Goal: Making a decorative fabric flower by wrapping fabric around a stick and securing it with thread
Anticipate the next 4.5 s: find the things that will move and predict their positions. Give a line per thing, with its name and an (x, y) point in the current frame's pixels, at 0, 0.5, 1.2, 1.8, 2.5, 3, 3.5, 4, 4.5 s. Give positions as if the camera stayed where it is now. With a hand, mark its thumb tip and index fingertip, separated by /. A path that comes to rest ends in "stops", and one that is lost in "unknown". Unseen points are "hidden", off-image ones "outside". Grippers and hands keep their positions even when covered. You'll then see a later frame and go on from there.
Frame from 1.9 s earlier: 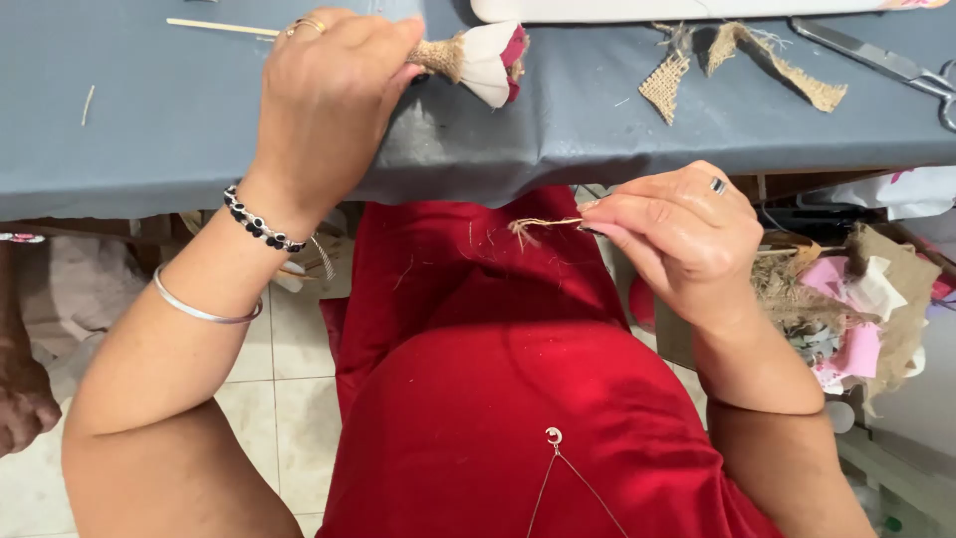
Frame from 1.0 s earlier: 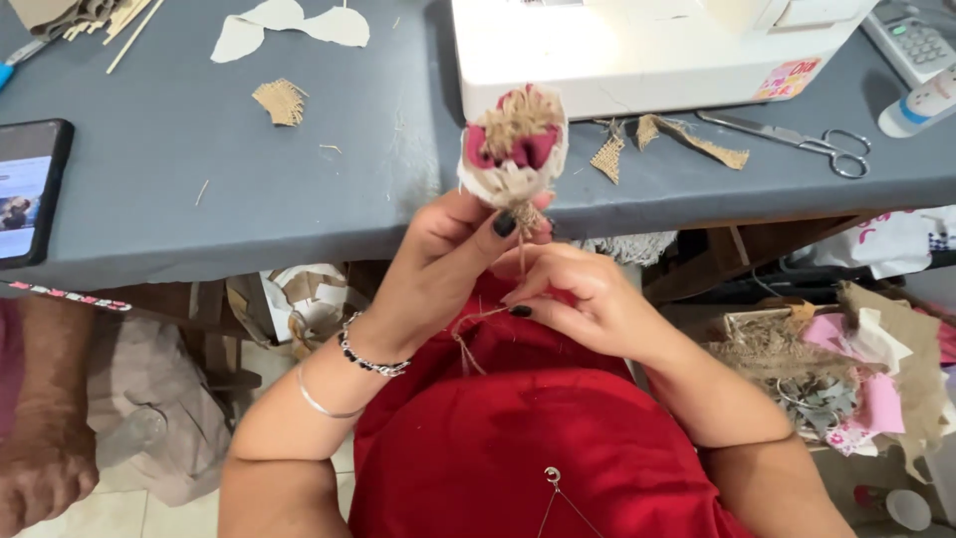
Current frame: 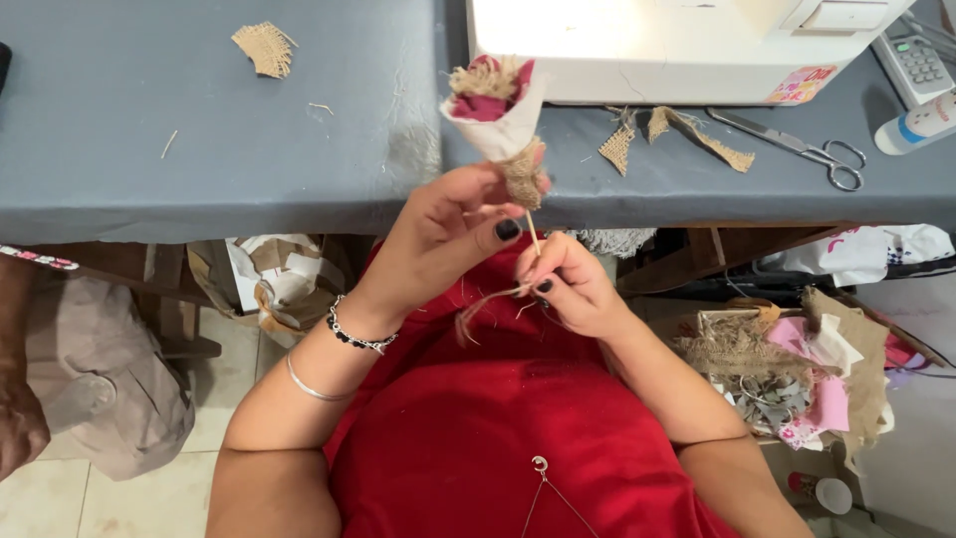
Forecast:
red and white fabric flower on a stick: (512, 152) (515, 158) (516, 166) (551, 180) (614, 233) (613, 208) (610, 180) (601, 172) (600, 172)
length of jute twine: (493, 297) (501, 305) (553, 255) (544, 276) (597, 203) (585, 207) (572, 191) (566, 195) (561, 204)
left hand: (531, 222)/(518, 206) (532, 187)/(538, 189) (519, 187)/(520, 197) (546, 200)/(541, 202) (574, 233)/(583, 228) (572, 213)/(581, 205) (576, 203)/(575, 182) (570, 194)/(575, 174) (563, 189)/(568, 179)
right hand: (534, 282)/(531, 282) (540, 287)/(535, 291) (578, 258)/(575, 252) (570, 274)/(565, 271) (626, 170)/(597, 181) (624, 192)/(600, 188) (610, 201)/(627, 195) (611, 197)/(618, 192) (619, 216)/(616, 200)

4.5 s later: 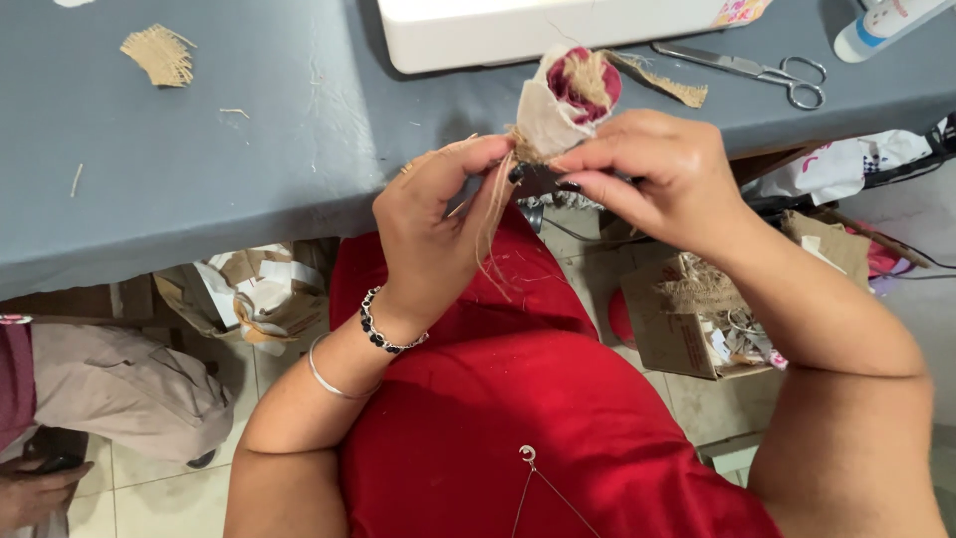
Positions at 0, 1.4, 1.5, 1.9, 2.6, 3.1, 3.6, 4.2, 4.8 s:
red and white fabric flower on a stick: (536, 139) (543, 153) (537, 154) (511, 159) (503, 149) (470, 162) (443, 161) (430, 154) (436, 145)
length of jute twine: (503, 179) (509, 178) (505, 179) (469, 181) (461, 173) (446, 171) (394, 142) (410, 136) (404, 127)
left hand: (500, 164)/(503, 152) (509, 174)/(512, 167) (505, 173)/(508, 168) (508, 179)/(512, 166) (502, 179)/(493, 163) (434, 159)/(445, 175) (397, 128)/(414, 132) (429, 164)/(397, 152) (385, 151)/(390, 167)
right hand: (569, 181)/(563, 164) (558, 206)/(557, 193) (559, 206)/(561, 199) (541, 212)/(541, 208) (545, 193)/(541, 184) (485, 148)/(476, 174) (416, 120)/(431, 126) (417, 128)/(425, 124) (404, 107)/(419, 107)

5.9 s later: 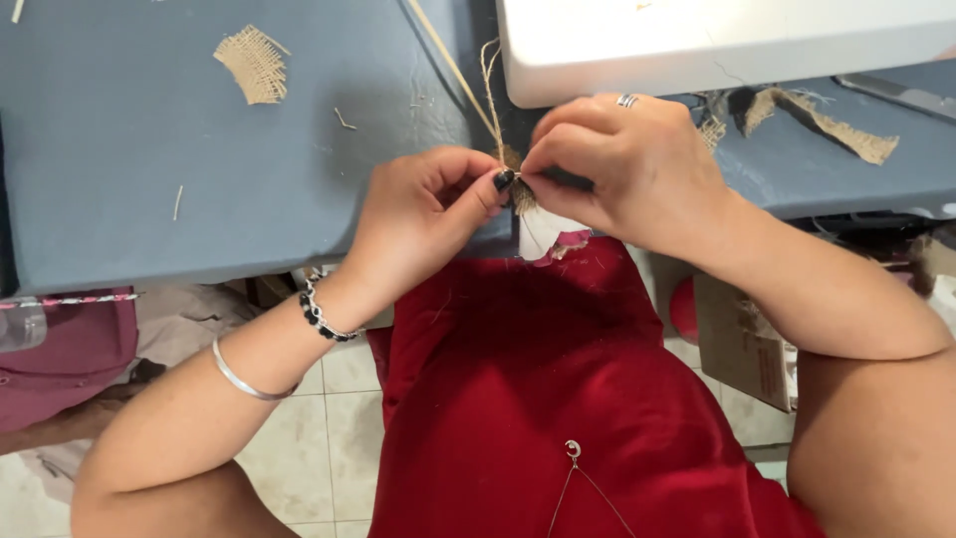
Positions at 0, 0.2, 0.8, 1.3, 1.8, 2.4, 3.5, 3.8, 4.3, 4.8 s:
red and white fabric flower on a stick: (529, 209) (529, 209) (529, 209) (529, 209) (529, 209) (529, 209) (529, 203) (605, 288) (635, 343) (611, 343)
length of jute twine: (499, 142) (488, 131) (492, 155) (497, 151) (502, 163) (494, 166) (520, 171) (573, 275) (556, 351) (549, 334)
left hand: (502, 177)/(504, 192) (483, 168)/(480, 194) (484, 163)/(491, 175) (490, 156)/(499, 164) (468, 173)/(480, 169) (431, 183)/(445, 185) (468, 175)/(457, 198) (555, 335)/(580, 292) (603, 340)/(617, 291) (600, 337)/(615, 308)
right hand: (529, 165)/(540, 166) (510, 146)/(520, 164) (502, 136)/(513, 141) (504, 163)/(512, 163) (539, 148)/(556, 151) (570, 104)/(602, 135) (573, 235)/(571, 184) (676, 286)/(654, 256) (686, 331)/(632, 268) (632, 320)/(585, 290)

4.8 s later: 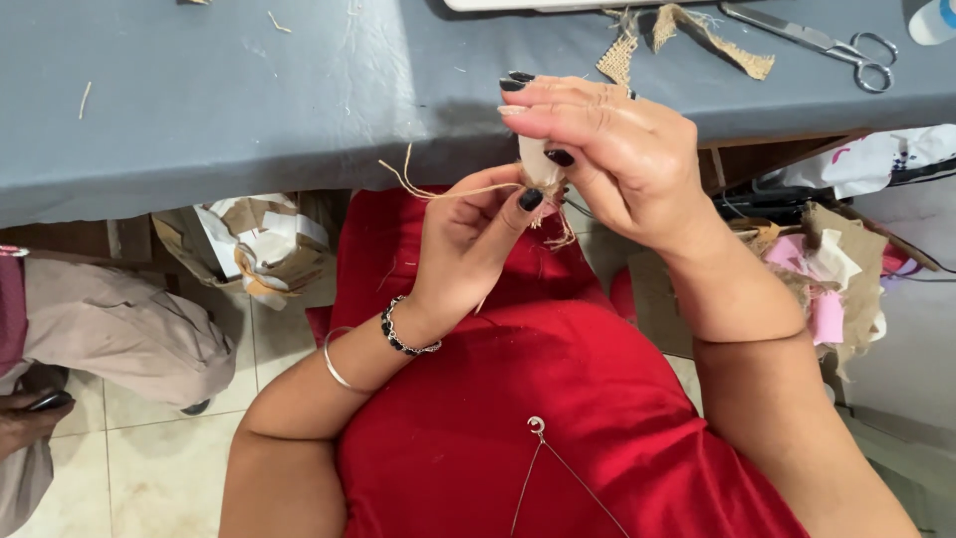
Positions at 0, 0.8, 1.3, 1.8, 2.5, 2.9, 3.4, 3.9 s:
red and white fabric flower on a stick: (542, 173) (512, 112) (471, 66) (458, 62) stops
length of jute twine: (485, 190) (442, 156) (455, 91) (461, 94) (461, 107) (431, 146) (476, 108) (489, 164)
left hand: (534, 196)/(548, 185) (501, 145)/(514, 121) (406, 89)/(421, 67) (344, 132)/(354, 143) (449, 109)/(437, 111) (459, 62)/(401, 105) (440, 116)/(455, 132) (431, 94)/(470, 101)
right hand: (559, 139)/(515, 121) (520, 177)/(543, 94) (502, 76)/(501, 72) (518, 72)/(524, 76) (468, 115)/(438, 82) (441, 131)/(432, 140) (444, 163)/(431, 163) (480, 134)/(472, 131)

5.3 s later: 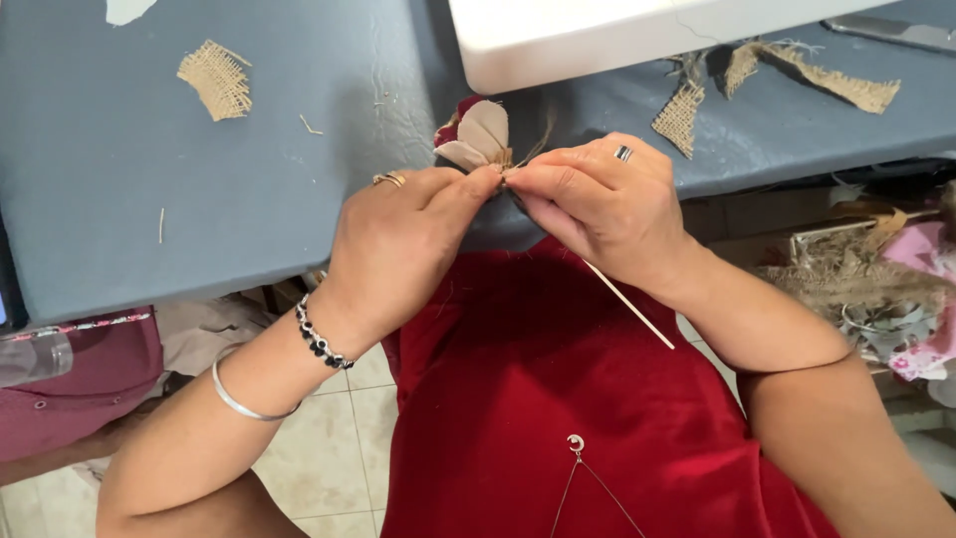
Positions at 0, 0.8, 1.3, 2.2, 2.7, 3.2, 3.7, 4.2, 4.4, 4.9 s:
red and white fabric flower on a stick: (493, 155) (493, 155) (493, 155) (502, 167) (512, 190) (569, 143) (565, 189) (557, 249) (548, 249) (509, 199)
length of jute twine: (511, 169) (509, 183) (508, 181) (516, 182) (554, 220) (555, 218) (608, 264) (591, 271) (601, 327) (562, 280)
left hand: (459, 204)/(490, 172) (486, 185)/(489, 196) (443, 198)/(453, 213) (467, 215)/(452, 194) (529, 295)/(509, 303) (351, 387)/(349, 403) (591, 402)/(596, 324) (577, 334)/(616, 257) (562, 322)/(595, 231) (518, 252)/(524, 182)
right hand: (519, 186)/(517, 176) (516, 189)/(525, 189) (581, 140)/(595, 151) (566, 263)/(574, 253) (558, 273)/(549, 276) (574, 280)/(559, 266) (564, 271)/(550, 257) (574, 294)/(559, 247) (714, 399)/(611, 217) (569, 313)/(564, 295)

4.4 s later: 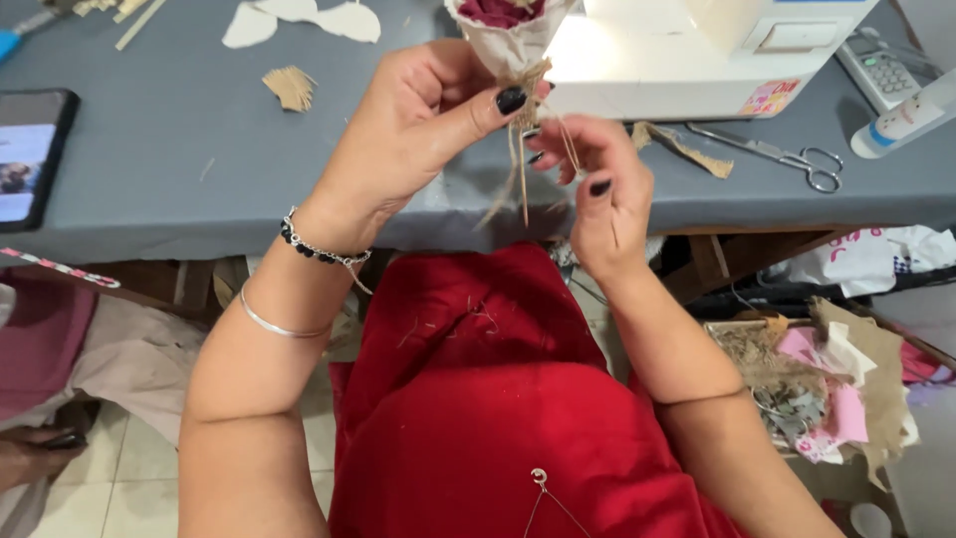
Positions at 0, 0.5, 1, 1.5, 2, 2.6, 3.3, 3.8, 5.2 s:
red and white fabric flower on a stick: (517, 75) (496, 84) (488, 79) (466, 87) (488, 135) (524, 114) (517, 128) (513, 101) (488, 127)
length of jute twine: (541, 131) (521, 129) (511, 150) (488, 156) (507, 178) (569, 131) (563, 128) (529, 137) (511, 162)
silver metal scissors: (777, 152) (777, 152) (765, 148) (778, 163) (760, 223) (599, 250) (600, 223) (646, 264) (696, 177)
left hand: (521, 100)/(541, 74) (501, 81)/(506, 69) (496, 104)/(503, 89) (468, 115)/(486, 103) (487, 162)/(497, 135) (544, 137)/(536, 112) (535, 146)/(533, 130) (523, 126)/(522, 87) (496, 157)/(514, 122)
right hand: (601, 177)/(552, 129) (520, 235)/(518, 222) (823, 188)/(797, 153) (838, 195)/(820, 179) (763, 278)/(757, 247) (671, 297)/(586, 308) (634, 254)/(592, 279) (635, 340)/(665, 291) (724, 226)/(726, 196)

